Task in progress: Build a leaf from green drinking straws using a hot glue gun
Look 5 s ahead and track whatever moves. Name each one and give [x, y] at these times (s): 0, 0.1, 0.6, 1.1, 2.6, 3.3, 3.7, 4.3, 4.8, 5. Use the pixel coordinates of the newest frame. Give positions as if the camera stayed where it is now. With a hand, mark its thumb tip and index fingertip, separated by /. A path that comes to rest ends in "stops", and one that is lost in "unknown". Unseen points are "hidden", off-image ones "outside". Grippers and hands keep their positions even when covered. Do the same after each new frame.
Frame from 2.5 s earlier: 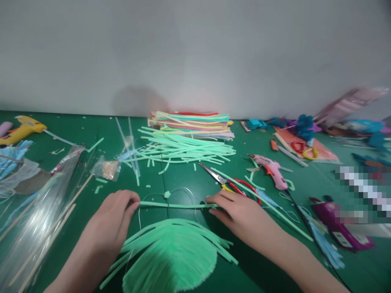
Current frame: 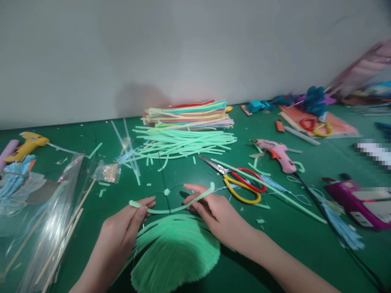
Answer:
green pipe-cleaner leaf on wire frame: [175, 248] [175, 248] [174, 250] [173, 250] [171, 254] [171, 257] [173, 259] [174, 258] [172, 268] [171, 262]
single green pipe cleaner: [171, 211] [171, 212] [168, 216] [169, 216] [167, 211] [172, 214] [167, 212] [167, 225] [160, 228] [161, 224]
left hand: [147, 209]/[153, 203] [153, 216]/[158, 205] [155, 228]/[156, 216] [159, 217]/[163, 216] [160, 215]/[158, 216] [164, 218]/[170, 219] [164, 216]/[163, 218] [161, 222]/[159, 226] [164, 221]/[160, 224] [164, 221]/[161, 222]
right hand: [194, 201]/[183, 189] [193, 203]/[182, 190] [188, 210]/[179, 213] [184, 214]/[174, 213] [174, 217]/[165, 214] [172, 219]/[169, 220] [167, 229]/[162, 209] [183, 202]/[178, 211] [185, 215]/[170, 213] [176, 220]/[173, 220]

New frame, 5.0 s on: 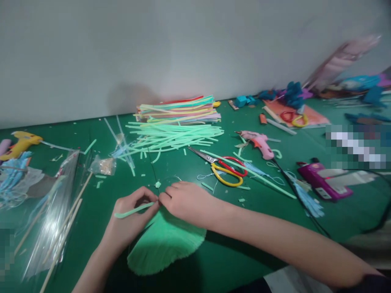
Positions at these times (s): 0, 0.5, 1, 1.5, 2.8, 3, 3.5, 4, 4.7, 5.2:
green pipe-cleaner leaf on wire frame: [165, 235] [165, 234] [165, 233] [164, 234] [166, 239] [167, 237] [161, 230] [160, 227] [148, 216] [152, 192]
single green pipe cleaner: [155, 203] [155, 203] [160, 204] [158, 207] [160, 210] [160, 206] [160, 203] [167, 198] [174, 198] [177, 186]
left hand: [158, 202]/[155, 204] [121, 200]/[109, 177] [134, 213]/[145, 208] [131, 222]/[131, 222] [146, 269]/[141, 218] [148, 268]/[142, 224] [126, 247]/[136, 215] [131, 210]/[126, 210] [140, 168]/[139, 164] [139, 174]/[148, 175]
right hand: [169, 200]/[166, 202] [160, 204]/[164, 204] [170, 202]/[164, 202] [175, 201]/[169, 202] [179, 212]/[174, 207] [171, 188]/[170, 182] [148, 180]/[154, 181] [163, 168]/[172, 167] [183, 181]/[171, 188] [187, 175]/[172, 174]

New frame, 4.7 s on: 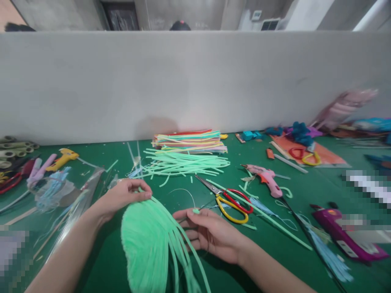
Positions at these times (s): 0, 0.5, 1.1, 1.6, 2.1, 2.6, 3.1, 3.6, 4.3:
green pipe-cleaner leaf on wire frame: [153, 240] [159, 216] [151, 233] [162, 209] [160, 224] [162, 238] [164, 237] [164, 238] [155, 223]
single green pipe cleaner: [178, 225] [181, 214] [174, 229] [176, 227] [184, 230] [184, 237] [189, 240] [190, 240] [179, 227]
left hand: [152, 192]/[151, 188] [151, 197]/[157, 198] [156, 216]/[161, 206] [136, 186]/[155, 188] [156, 218]/[161, 197] [165, 228]/[172, 205] [167, 232]/[173, 215] [167, 233]/[172, 217] [157, 215]/[154, 205]
right hand: [187, 210]/[176, 215] [191, 205]/[178, 202] [176, 222]/[164, 227] [187, 205]/[187, 209] [191, 208]/[192, 215] [182, 218]/[186, 223] [184, 221]/[186, 210] [186, 220]/[186, 214] [203, 192]/[203, 192]

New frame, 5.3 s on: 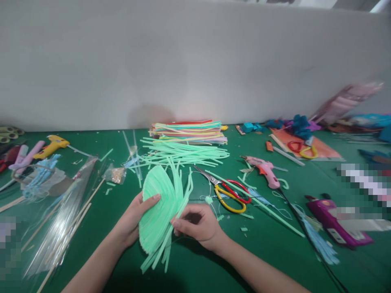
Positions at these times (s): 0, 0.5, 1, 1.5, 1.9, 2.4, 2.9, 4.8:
green pipe-cleaner leaf on wire frame: [162, 208] [162, 208] [155, 205] [158, 200] [153, 202] [158, 215] [157, 219] [193, 172]
single green pipe cleaner: [178, 216] [181, 215] [179, 205] [180, 202] [178, 205] [183, 216] [182, 223] [190, 202]
left hand: [162, 195]/[161, 193] [161, 195]/[162, 192] [152, 192]/[153, 187] [155, 190]/[153, 189] [150, 189]/[150, 186] [160, 200]/[161, 195] [160, 201]/[160, 196] [194, 210]/[195, 192]
right hand: [171, 225]/[175, 224] [177, 227]/[181, 228] [180, 245]/[179, 233] [161, 252]/[153, 232] [174, 254]/[155, 244] [180, 221]/[180, 235] [186, 238]/[178, 239] [206, 181]/[199, 214]

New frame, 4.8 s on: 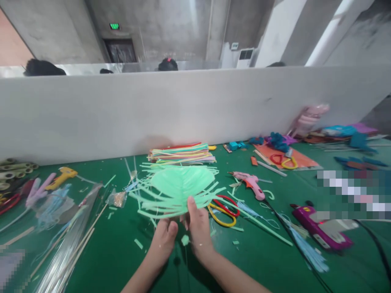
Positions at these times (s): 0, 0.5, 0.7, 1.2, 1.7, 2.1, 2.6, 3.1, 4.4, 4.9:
green pipe-cleaner leaf on wire frame: [180, 189] [168, 200] [167, 197] [171, 197] [170, 198] [171, 199] [171, 197] [172, 196] [173, 201] [175, 196]
single green pipe cleaner: [178, 214] [170, 222] [169, 219] [174, 218] [174, 222] [174, 224] [173, 218] [173, 219] [173, 227] [173, 217]
left hand: [180, 218]/[185, 206] [162, 204]/[174, 202] [158, 202]/[170, 198] [173, 210]/[169, 197] [173, 214]/[172, 200] [170, 213]/[170, 200] [172, 207]/[170, 200] [172, 210]/[174, 212] [170, 214]/[166, 201] [170, 210]/[169, 199]
right hand: [190, 195]/[187, 225] [180, 203]/[183, 227] [179, 202]/[181, 221] [180, 204]/[182, 219] [179, 211]/[179, 212] [178, 211]/[180, 212] [174, 208]/[177, 216] [175, 210]/[177, 213] [177, 215]/[172, 200] [177, 209]/[174, 205]

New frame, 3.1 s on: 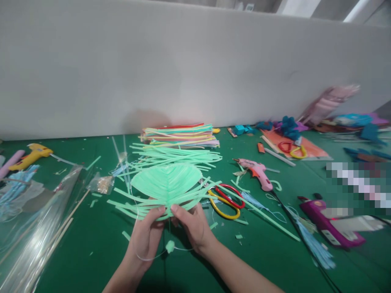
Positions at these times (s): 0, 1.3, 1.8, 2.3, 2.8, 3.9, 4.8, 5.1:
green pipe-cleaner leaf on wire frame: [167, 187] [169, 194] [172, 187] [174, 178] [167, 196] [164, 189] [165, 185] [163, 182]
single green pipe cleaner: [169, 216] [169, 227] [169, 213] [170, 207] hidden hidden [165, 211] [166, 206]
left hand: [168, 205]/[170, 207] [164, 210]/[160, 192] [165, 205]/[164, 189] [172, 216]/[170, 208] [168, 203]/[172, 218] [179, 212]/[182, 222] unknown
right hand: [172, 205]/[173, 208] [174, 213]/[167, 193] [174, 205]/[171, 198] [174, 203]/[171, 209] [170, 205]/[170, 212] [169, 201]/[177, 218] [168, 207]/[168, 223] [175, 197]/[170, 214]

